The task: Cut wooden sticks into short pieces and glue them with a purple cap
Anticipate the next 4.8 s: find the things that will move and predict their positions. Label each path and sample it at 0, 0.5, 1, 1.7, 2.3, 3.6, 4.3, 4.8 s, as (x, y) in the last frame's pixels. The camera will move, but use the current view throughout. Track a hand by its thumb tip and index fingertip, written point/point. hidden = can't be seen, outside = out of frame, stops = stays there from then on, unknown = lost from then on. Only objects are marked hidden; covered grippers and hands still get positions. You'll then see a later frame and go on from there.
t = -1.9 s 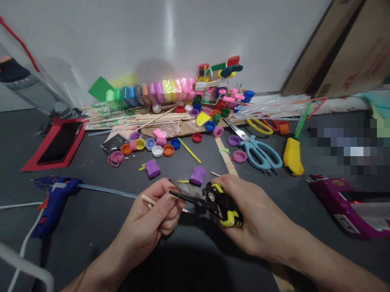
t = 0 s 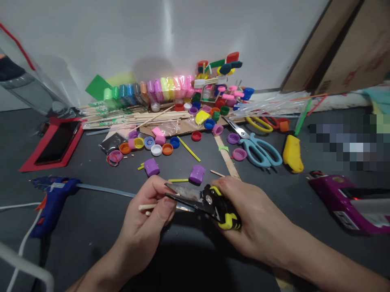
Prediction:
right hand: (222, 213)/(212, 200) (216, 212)/(210, 201) (225, 212)/(217, 207) (223, 213)/(211, 198) (218, 209)/(208, 195) (222, 211)/(216, 207) (223, 210)/(218, 207) (217, 211)/(208, 199)

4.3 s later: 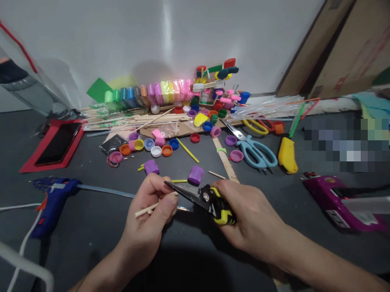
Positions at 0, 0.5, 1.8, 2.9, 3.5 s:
black and yellow snips: (207, 200) (205, 200) (207, 201) (219, 163) (227, 164)
short wooden sticks: (154, 207) (151, 208) (150, 205) (158, 185) (158, 197)
left hand: (173, 190)/(168, 196) (171, 191)/(168, 194) (171, 189)/(172, 197) (174, 176)/(171, 180) (181, 189)/(177, 200)
right hand: (221, 209)/(216, 206) (216, 210)/(207, 199) (215, 210)/(208, 198) (216, 172)/(228, 163) (189, 188)/(186, 185)

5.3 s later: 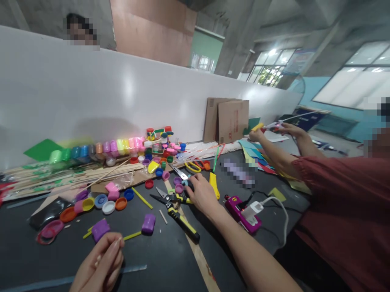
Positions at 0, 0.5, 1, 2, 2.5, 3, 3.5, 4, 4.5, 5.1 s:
short wooden sticks: (105, 256) hidden hidden (79, 241) (78, 238) (79, 239) (76, 245) (75, 249) (79, 253) (82, 254)
light blue scissors: (186, 182) (186, 182) (186, 182) (186, 182) (186, 182) (186, 182) (187, 183) (171, 208) (146, 226) (145, 236)
bunch of long wooden skewers: (97, 175) (97, 175) (97, 175) (105, 173) (116, 172) stops
right hand: (186, 186)/(188, 179) (189, 177)/(190, 171) (176, 160)/(176, 154) (119, 177)/(118, 170) (179, 199)/(181, 199) (192, 202)/(191, 200) (194, 189)/(197, 191) (164, 214)/(163, 199) (155, 230)/(152, 223) (158, 236)/(156, 240)

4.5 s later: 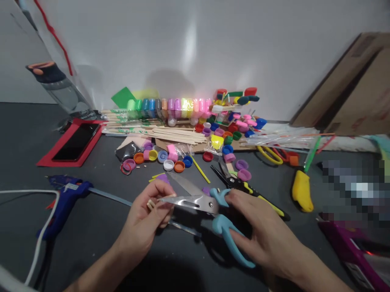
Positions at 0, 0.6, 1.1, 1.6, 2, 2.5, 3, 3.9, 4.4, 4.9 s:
short wooden sticks: (155, 204) (157, 207) (155, 206) (156, 205) (156, 207) (157, 209) (157, 207) (158, 204) (163, 200) (157, 203)
light blue scissors: (217, 209) (214, 218) (216, 219) (215, 216) (215, 218) (216, 220) (217, 216) (217, 215) (219, 213) (216, 217)
left hand: (172, 196)/(171, 200) (174, 200)/(168, 204) (176, 199)/(166, 204) (174, 196)/(170, 201) (177, 200)/(175, 210) (181, 204)/(171, 213) (176, 198)/(173, 211) (176, 197)/(173, 202) (178, 194)/(178, 201) (177, 199)/(172, 203)
right hand: (227, 218)/(222, 207) (229, 226)/(226, 229) (227, 226)/(229, 234) (225, 224)/(229, 234) (228, 229)/(227, 233) (231, 228)/(233, 236) (225, 223)/(230, 230) (225, 223)/(233, 233) (225, 221)/(229, 223) (228, 227)/(229, 232)

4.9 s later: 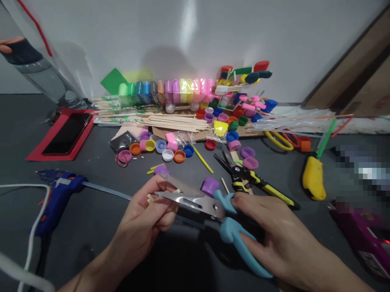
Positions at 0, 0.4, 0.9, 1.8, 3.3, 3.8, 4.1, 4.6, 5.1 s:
short wooden sticks: (154, 198) (151, 199) (150, 200) (150, 200) (156, 216) stops
light blue scissors: (222, 211) (223, 213) (226, 213) (224, 212) (225, 213) (224, 215) (223, 216) (226, 216) (229, 216)
left hand: (176, 192)/(172, 197) (172, 191)/(169, 204) (173, 190)/(172, 207) (175, 189)/(173, 207) (165, 197)/(181, 205) (165, 197)/(178, 211) (166, 196)/(178, 212) (167, 198)/(181, 209) (171, 198)/(182, 213)
right hand: (235, 220)/(237, 225) (233, 224)/(237, 228) (238, 222)/(243, 229) (230, 224)/(236, 228) (239, 220)/(240, 227) (237, 224)/(239, 228) (233, 225)/(241, 233) (237, 225)/(242, 232) (239, 226)/(251, 235)

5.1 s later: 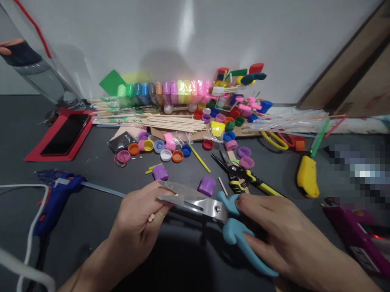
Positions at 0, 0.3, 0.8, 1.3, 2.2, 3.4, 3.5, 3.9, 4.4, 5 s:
short wooden sticks: (153, 216) (152, 214) (154, 216) (152, 218) (147, 209) (144, 206) (143, 206) (144, 205) (144, 205) (146, 203)
light blue scissors: (225, 213) (224, 209) (223, 212) (226, 214) (223, 214) (223, 213) (223, 212) (222, 213) (223, 207) (223, 205)
left hand: (168, 196)/(179, 210) (169, 196)/(181, 203) (166, 199)/(181, 212) (168, 202)/(182, 216) (169, 194)/(174, 209) (169, 191)/(174, 210) (169, 189)/(173, 209) (169, 189)/(174, 209) (167, 186)/(169, 196) (169, 189)/(172, 209)
right hand: (234, 222)/(245, 231) (233, 216)/(245, 228) (234, 220)/(237, 224) (238, 222)/(248, 230) (232, 222)/(236, 225) (233, 221)/(242, 230) (232, 219)/(244, 230) (229, 223)/(236, 229) (231, 214)/(234, 217) (235, 210)/(242, 221)

